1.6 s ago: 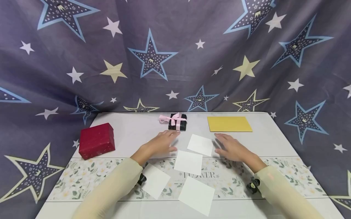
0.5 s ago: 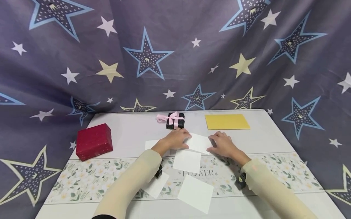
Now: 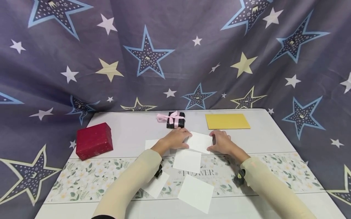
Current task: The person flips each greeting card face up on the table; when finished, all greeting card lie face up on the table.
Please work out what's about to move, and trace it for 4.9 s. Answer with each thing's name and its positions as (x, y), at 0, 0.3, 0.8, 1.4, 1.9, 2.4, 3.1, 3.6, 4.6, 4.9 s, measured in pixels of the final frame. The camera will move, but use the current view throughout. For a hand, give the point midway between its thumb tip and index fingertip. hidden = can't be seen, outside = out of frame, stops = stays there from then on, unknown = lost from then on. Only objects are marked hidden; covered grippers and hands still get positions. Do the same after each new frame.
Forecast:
white greeting card with calligraphy: (199, 142) (200, 140) (202, 136) (207, 136) (213, 140) (218, 144) (216, 145) (216, 145) (216, 142) (216, 142)
left hand: (187, 140) (188, 134) (189, 133) (193, 142) (201, 146) (203, 151) (202, 149) (200, 149) (175, 155) (175, 157)
right hand: (205, 141) (204, 138) (208, 138) (214, 138) (217, 141) (221, 143) (220, 143) (220, 141) (195, 156) (193, 159)

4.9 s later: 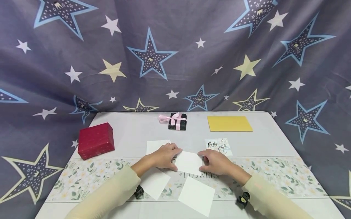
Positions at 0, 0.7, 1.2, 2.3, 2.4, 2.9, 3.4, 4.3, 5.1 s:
white greeting card with calligraphy: (189, 163) (189, 163) (189, 162) (194, 147) (195, 147) (199, 153) (211, 159) (223, 164) (223, 167)
left hand: (177, 159) (177, 159) (177, 158) (179, 144) (180, 145) (185, 152) (198, 159) (212, 166) (211, 170)
right hand: (194, 161) (195, 161) (196, 161) (202, 148) (202, 147) (204, 150) (215, 155) (227, 161) (227, 164)

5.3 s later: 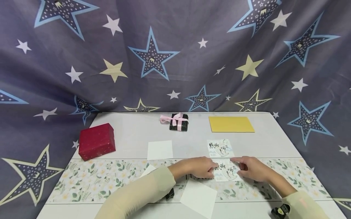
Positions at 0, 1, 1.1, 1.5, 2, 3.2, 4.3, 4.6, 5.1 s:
white greeting card with calligraphy: (160, 150) (160, 150) (160, 150) (160, 150) (161, 151) (162, 150) (163, 140) (166, 143) (172, 147)
left hand: (213, 171) (170, 146) (163, 145) (148, 145) (147, 147) (148, 143) (149, 137) (152, 139) (159, 142)
right hand: (229, 165) (201, 149) (196, 148) (181, 144) (167, 144) (170, 142) (172, 137) (174, 140) (178, 142)

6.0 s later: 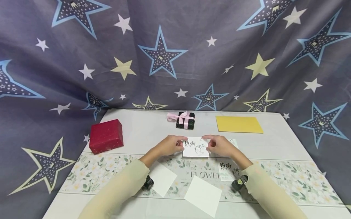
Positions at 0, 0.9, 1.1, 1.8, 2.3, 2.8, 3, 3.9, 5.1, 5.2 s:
left hand: (182, 143) (187, 143) (187, 143) (187, 144) (188, 156) (193, 177) (194, 181) stops
right hand: (201, 143) (204, 142) (203, 143) (204, 142) (209, 154) (211, 174) (210, 184) (209, 191) stops

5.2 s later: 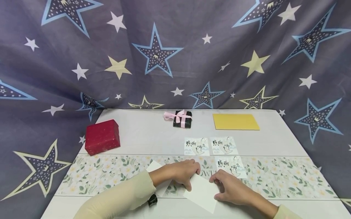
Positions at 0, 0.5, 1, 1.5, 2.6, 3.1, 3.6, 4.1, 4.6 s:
white greeting card with calligraphy: (202, 193) (202, 183) (201, 163) (198, 163) (197, 167) stops
left hand: (191, 182) (191, 175) (190, 163) (185, 163) (186, 167) (186, 167) (178, 160) (156, 160) (147, 168)
right hand: (208, 188) (211, 187) (211, 169) (206, 164) (201, 166) (201, 165) (199, 160) (177, 163) (166, 170)

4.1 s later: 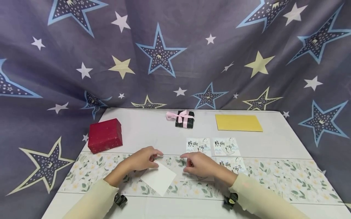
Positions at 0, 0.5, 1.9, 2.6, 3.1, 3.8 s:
white greeting card with calligraphy: (159, 178) (158, 177) (159, 164) (163, 146) (167, 146) (169, 146)
left hand: (157, 160) (149, 168) (148, 155) (149, 146) (157, 145) (161, 145)
right hand: (178, 163) (167, 169) (169, 164) (172, 147) (172, 144) (174, 142)

